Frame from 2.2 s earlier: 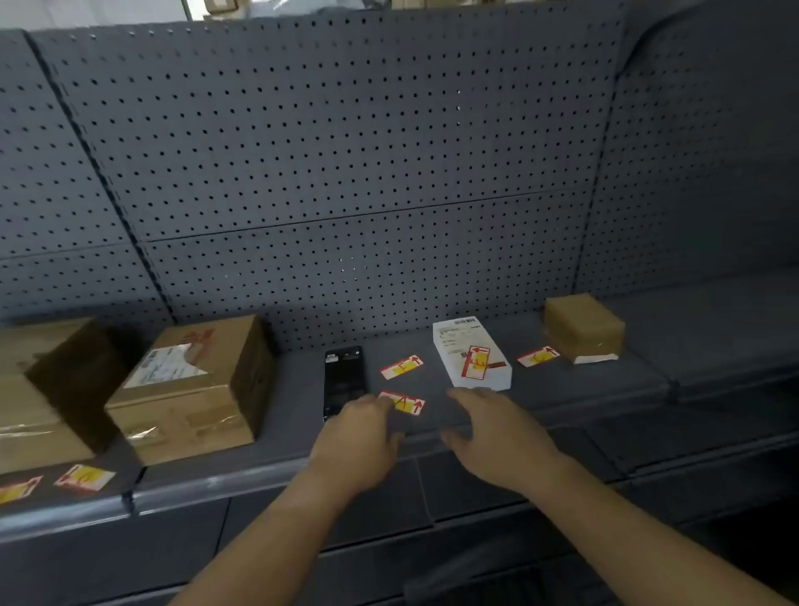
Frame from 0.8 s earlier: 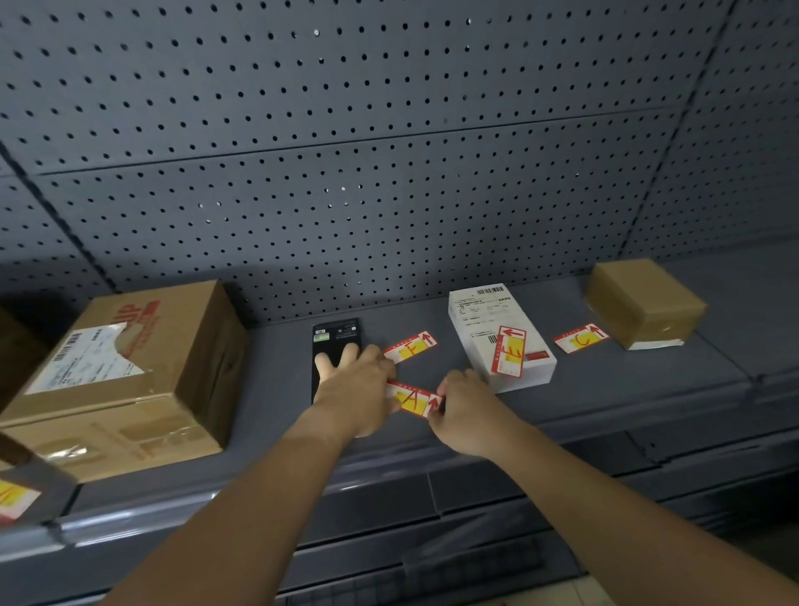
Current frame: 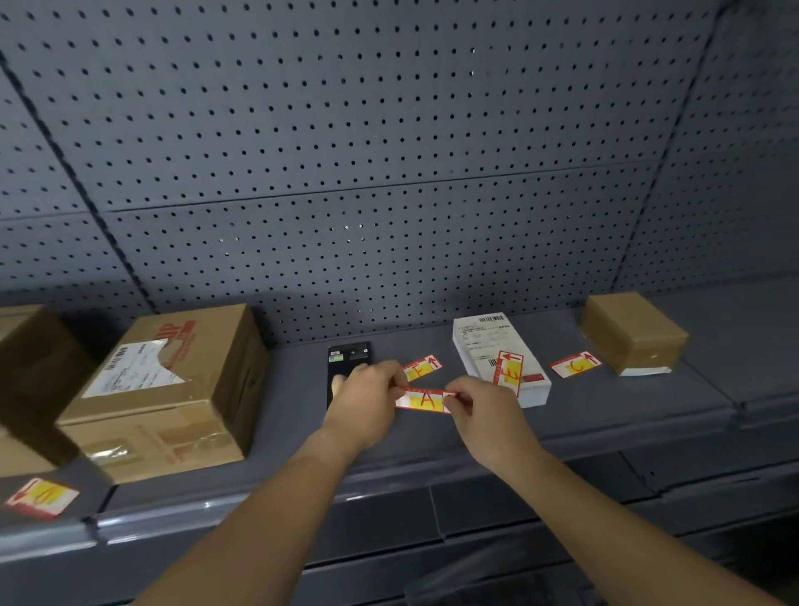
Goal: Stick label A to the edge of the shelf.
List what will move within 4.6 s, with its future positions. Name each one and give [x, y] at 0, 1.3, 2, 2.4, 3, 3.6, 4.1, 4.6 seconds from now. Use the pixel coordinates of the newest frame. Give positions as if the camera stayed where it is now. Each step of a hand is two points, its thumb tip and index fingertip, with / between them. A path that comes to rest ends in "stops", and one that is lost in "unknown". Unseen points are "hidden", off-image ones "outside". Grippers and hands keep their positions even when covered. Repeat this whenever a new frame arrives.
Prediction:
red and yellow label A: [426, 400] outside outside outside outside outside outside outside
right hand: [446, 397]/[443, 395] outside outside outside outside outside outside outside

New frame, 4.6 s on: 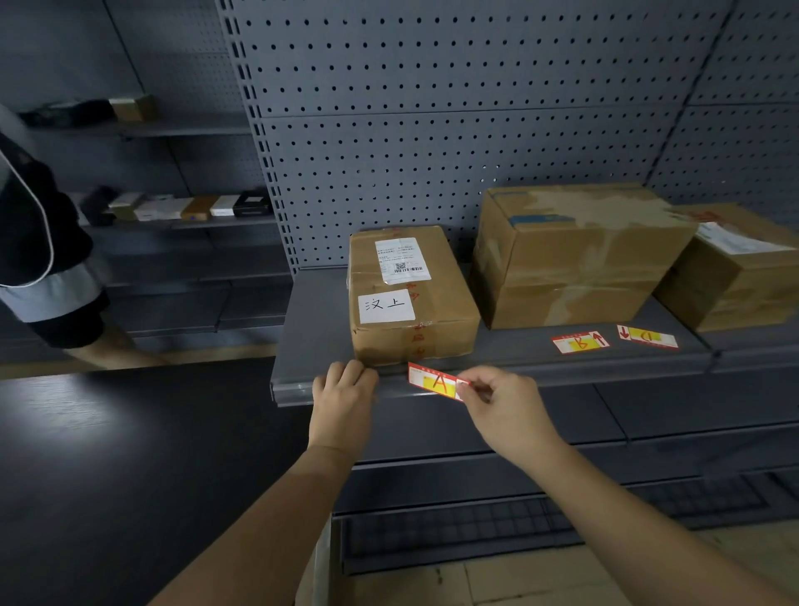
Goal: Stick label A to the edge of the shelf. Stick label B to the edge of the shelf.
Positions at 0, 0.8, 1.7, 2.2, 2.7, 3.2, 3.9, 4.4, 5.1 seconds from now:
red and yellow label A: [437, 382] [408, 385] [401, 383] stops
left hand: [364, 401]/[370, 388] [369, 392]/[376, 388] [549, 345]/[544, 318] [716, 375]/[709, 348] [655, 351]/[640, 340] [566, 341]/[566, 344] [570, 344]/[554, 329] [570, 349]/[557, 334] [570, 349]/[558, 335]
right hand: [460, 386]/[455, 379] [431, 372]/[422, 371] [594, 359]/[599, 339] outside [733, 357]/[722, 330] [636, 338]/[629, 323] [601, 340]/[595, 326] [603, 345]/[605, 332] [601, 347]/[605, 333]

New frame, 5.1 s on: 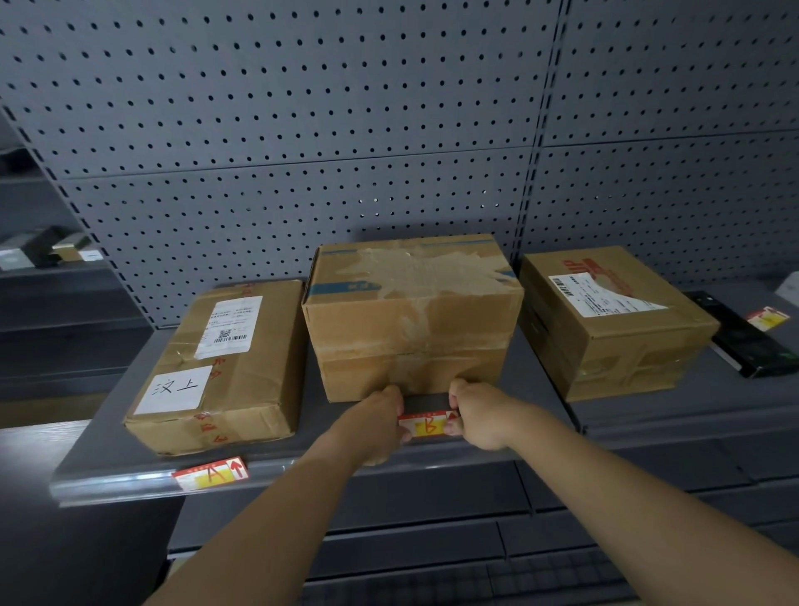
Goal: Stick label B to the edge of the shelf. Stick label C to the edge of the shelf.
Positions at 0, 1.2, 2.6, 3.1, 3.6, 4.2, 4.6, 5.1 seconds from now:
red and yellow label B: [428, 425] [426, 422] [462, 447] [462, 449] [449, 455] [438, 470] [458, 481] [489, 498]
left hand: [410, 428]/[402, 410] [405, 411]/[403, 406] [383, 477]/[401, 452] [377, 494]/[398, 463] [378, 483]/[403, 462] [405, 470]/[410, 455] [536, 438]/[535, 414] outside
right hand: [441, 426]/[453, 408] [443, 409]/[446, 411] [482, 436]/[486, 436] [484, 437]/[486, 436] [468, 435]/[472, 440] [473, 445]/[472, 427] [605, 451]/[608, 426] outside

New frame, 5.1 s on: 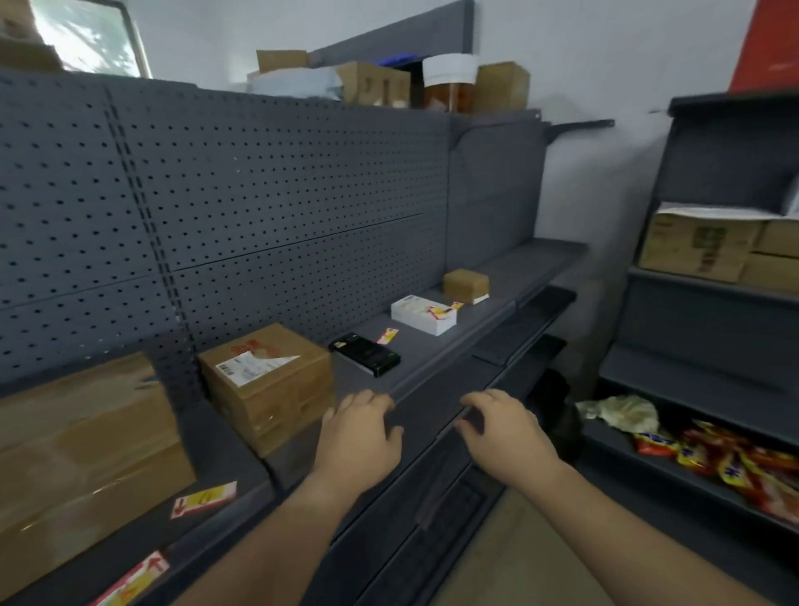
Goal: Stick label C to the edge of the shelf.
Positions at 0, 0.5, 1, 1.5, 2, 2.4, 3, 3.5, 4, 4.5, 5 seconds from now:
red and yellow label C: [456, 306] [456, 306] [456, 306] [456, 306] [456, 306] [456, 306] [468, 322] [468, 319] [467, 319] [469, 303] [452, 305]
left hand: [403, 421]/[395, 402] [558, 372]/[543, 355] [562, 329]/[552, 318] [503, 298]/[494, 293] [475, 300]/[473, 300] [462, 311]/[451, 307] [467, 318]/[465, 323] [472, 313]/[469, 316] [470, 312]/[464, 302] [467, 298]/[463, 292] [454, 322]/[440, 320]
right hand: [457, 417]/[460, 397] [608, 378]/[605, 359] [596, 331]/[595, 317] [521, 299]/[517, 290] [487, 299]/[481, 295] [482, 298]/[473, 294] [479, 304]/[474, 305] [478, 308]/[467, 305] [478, 311]/[473, 305] [483, 292]/[482, 290] [469, 294]/[470, 290]

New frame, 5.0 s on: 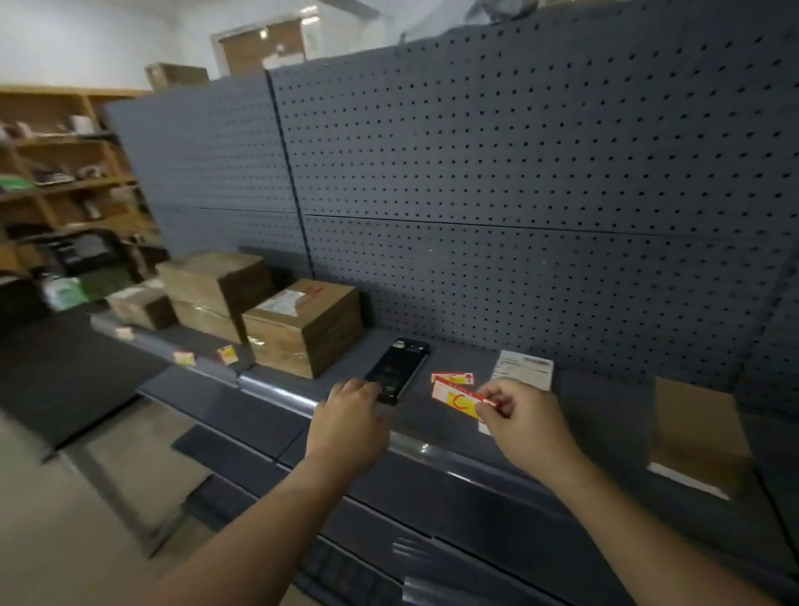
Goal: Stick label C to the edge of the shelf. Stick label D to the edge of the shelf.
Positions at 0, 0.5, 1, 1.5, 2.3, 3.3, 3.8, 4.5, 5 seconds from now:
red and yellow label C: [462, 400] [253, 400] [176, 390] [219, 360] [289, 390] [283, 389] [279, 399] [291, 405] [291, 405]
left hand: [386, 409]/[382, 391] [155, 442]/[158, 432] [102, 418]/[108, 407] [168, 377]/[174, 356] [243, 406]/[250, 390] [238, 397]/[246, 391] [235, 389]/[250, 384] [238, 362]/[254, 345] [232, 363]/[247, 350]
right hand: [480, 406]/[474, 401] [255, 403]/[250, 402] [164, 391]/[163, 387] [208, 362]/[206, 357] [268, 384]/[265, 382] [267, 380]/[263, 378] [264, 386]/[263, 389] [253, 365]/[269, 349] [245, 370]/[267, 352]

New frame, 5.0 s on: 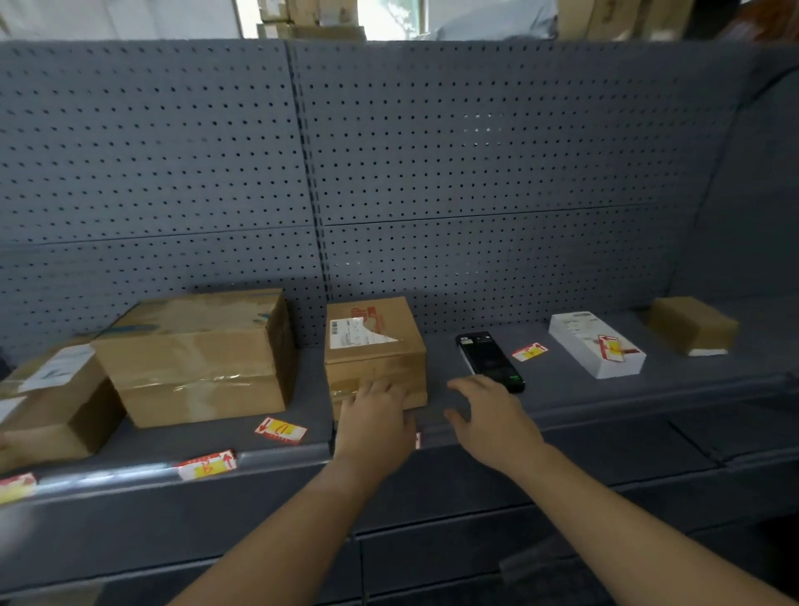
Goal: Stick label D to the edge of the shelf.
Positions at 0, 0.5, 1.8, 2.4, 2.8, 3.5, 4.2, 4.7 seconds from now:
red and yellow label D: [281, 430] [281, 430] [280, 430] [275, 432] [275, 434] [259, 412] [286, 388] [358, 398]
left hand: [412, 410]/[408, 390] [281, 446]/[274, 430] [260, 423]/[272, 416] [258, 434]/[265, 416] [254, 437]/[265, 412] [245, 405]/[248, 406] [282, 384]/[281, 384] [346, 391]/[349, 379]
right hand: [446, 408]/[447, 380] [328, 433]/[326, 403] [278, 428]/[293, 416] [277, 444]/[300, 429] [279, 442]/[302, 412] [269, 412]/[272, 400] [295, 395]/[304, 374] [377, 414]/[373, 414]

